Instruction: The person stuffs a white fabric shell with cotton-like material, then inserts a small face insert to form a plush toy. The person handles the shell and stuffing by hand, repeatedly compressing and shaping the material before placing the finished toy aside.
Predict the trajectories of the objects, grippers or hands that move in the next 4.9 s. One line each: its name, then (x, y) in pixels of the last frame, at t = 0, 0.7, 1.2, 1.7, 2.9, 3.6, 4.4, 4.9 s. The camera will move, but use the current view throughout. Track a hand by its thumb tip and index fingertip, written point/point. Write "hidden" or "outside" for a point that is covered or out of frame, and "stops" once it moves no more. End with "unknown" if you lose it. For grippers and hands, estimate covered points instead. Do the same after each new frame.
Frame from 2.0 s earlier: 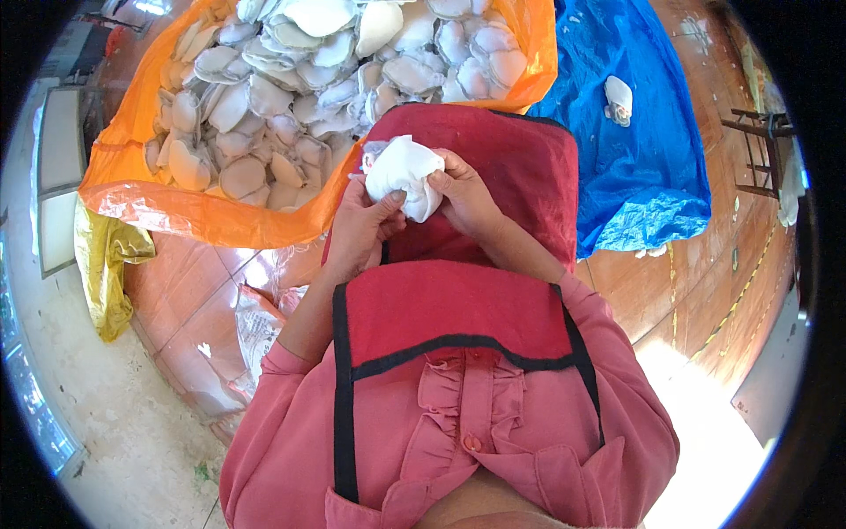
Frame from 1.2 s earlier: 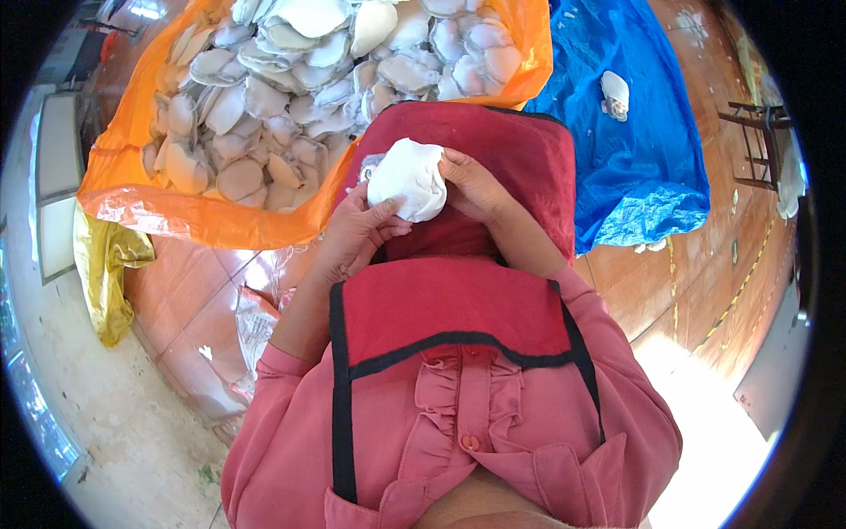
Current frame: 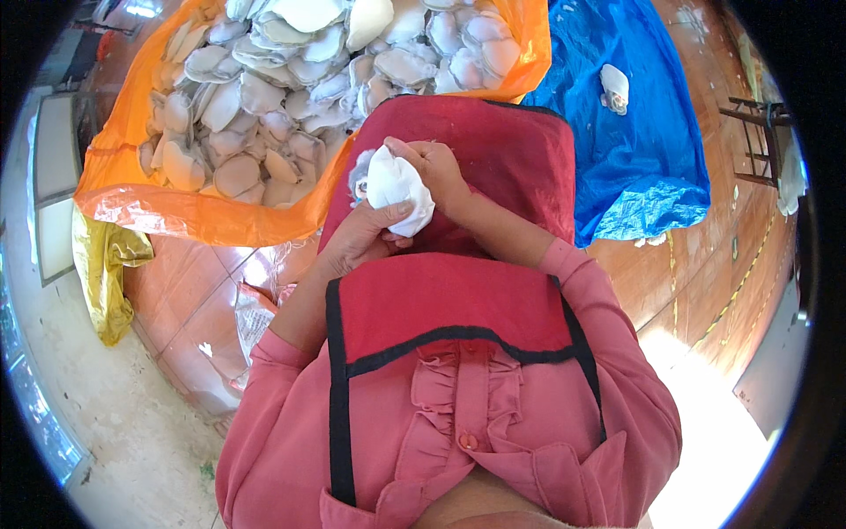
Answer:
plush doll with white fabric body and gray head: (393, 189) (367, 167) (371, 167) (370, 170) (371, 167) (382, 182) (382, 167) (380, 156)
left hand: (404, 199)/(411, 191) (373, 172)/(381, 166) (357, 164)/(375, 166) (382, 174)/(388, 174) (357, 167)/(382, 166) (389, 185)/(396, 177) (399, 177)/(397, 159) (369, 159)/(388, 166)
right hand: (390, 142)/(387, 166) (402, 184)/(408, 159) (403, 189)/(411, 184) (409, 158)/(408, 163) (403, 159)/(396, 168) (399, 156)/(398, 163) (416, 151)/(412, 155) (406, 171)/(411, 154)

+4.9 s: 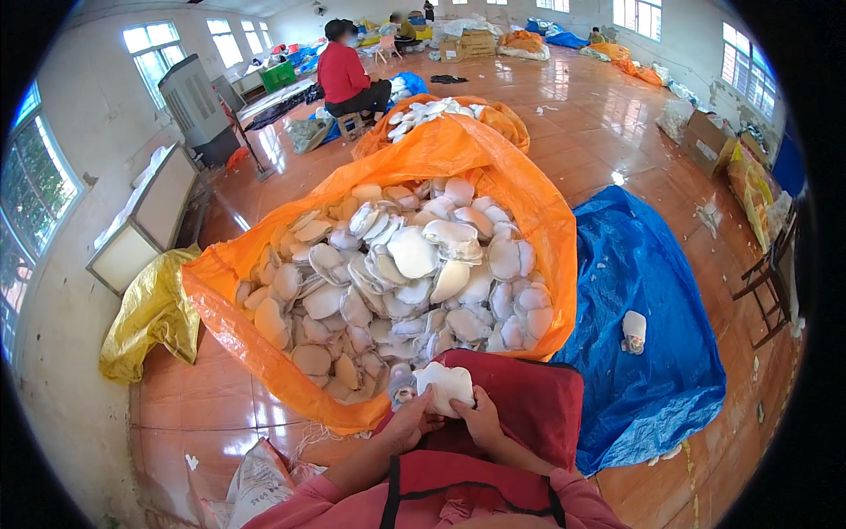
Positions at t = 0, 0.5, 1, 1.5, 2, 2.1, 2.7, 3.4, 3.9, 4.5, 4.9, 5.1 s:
plush doll with white fabric body and gray head: (436, 387) (442, 393) (445, 393) (448, 393) (470, 390) (472, 389) (461, 395) (451, 410) (444, 401) (444, 382) (450, 381) (450, 389)
left hand: (429, 387)/(440, 396) (412, 385)/(425, 388) (433, 394)/(437, 407) (426, 395)/(423, 390) (455, 408)/(464, 399) (458, 407)/(467, 395) (458, 392)/(454, 379) (459, 401)/(445, 388) (442, 383)/(434, 375) (421, 365)/(428, 363) (423, 382)/(407, 351) (429, 400)/(429, 356)
right hand: (452, 402)/(458, 391) (455, 413)/(454, 390) (459, 400)/(460, 387) (481, 391)/(487, 374) (474, 381)/(483, 357) (480, 379)/(485, 359) (479, 385)/(481, 363) (466, 394)/(476, 367) (491, 349)/(506, 332) (455, 377)/(455, 366) (464, 396)/(471, 383) (465, 406)/(471, 391)

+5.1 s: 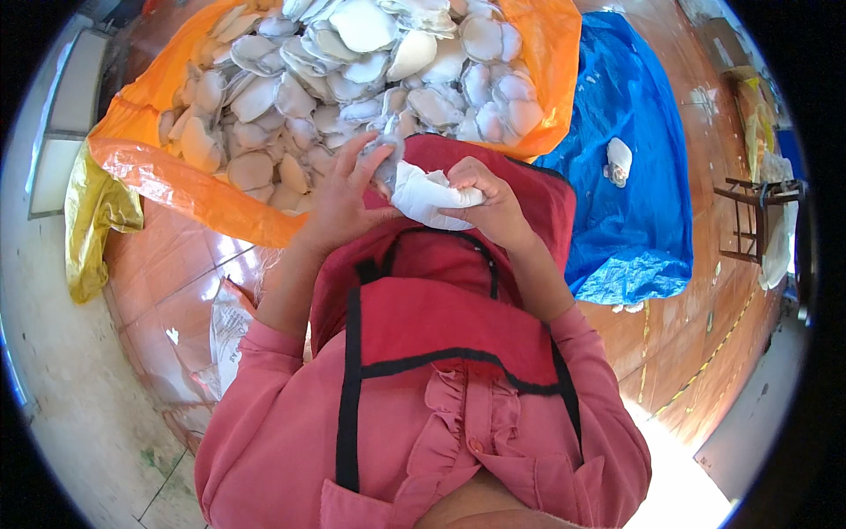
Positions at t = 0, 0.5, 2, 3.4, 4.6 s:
plush doll with white fabric body and gray head: (422, 190) (441, 195) (432, 205) (431, 212) (430, 200)
left hand: (395, 205)/(392, 146) (424, 218)/(408, 156) (401, 172)/(408, 170) (434, 205)/(429, 169) (429, 194)/(422, 159)
right hand: (441, 214)/(451, 195) (477, 177)/(482, 161) (475, 188)/(474, 176) (452, 203)/(443, 178) (469, 138)/(467, 125)

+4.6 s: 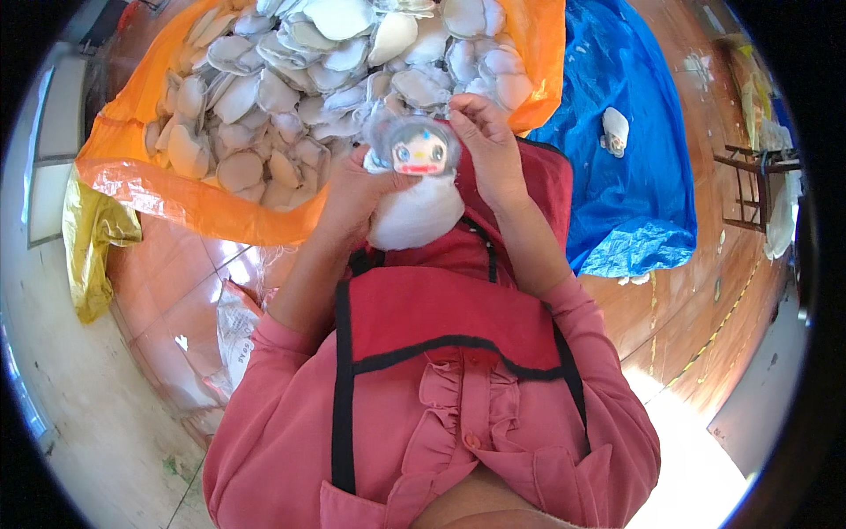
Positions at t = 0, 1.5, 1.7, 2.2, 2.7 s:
plush doll with white fabric body and gray head: (415, 186) (487, 210) (494, 207) (565, 217) (682, 175)
left hand: (415, 180)/(405, 144) (461, 188)/(461, 162) (470, 194)/(469, 159) (375, 143)/(374, 134) (356, 157)/(353, 149)
right hand: (452, 117)/(449, 105) (467, 241)/(450, 213) (475, 228)/(456, 210) (567, 216)/(561, 217) (609, 168)/(603, 163)

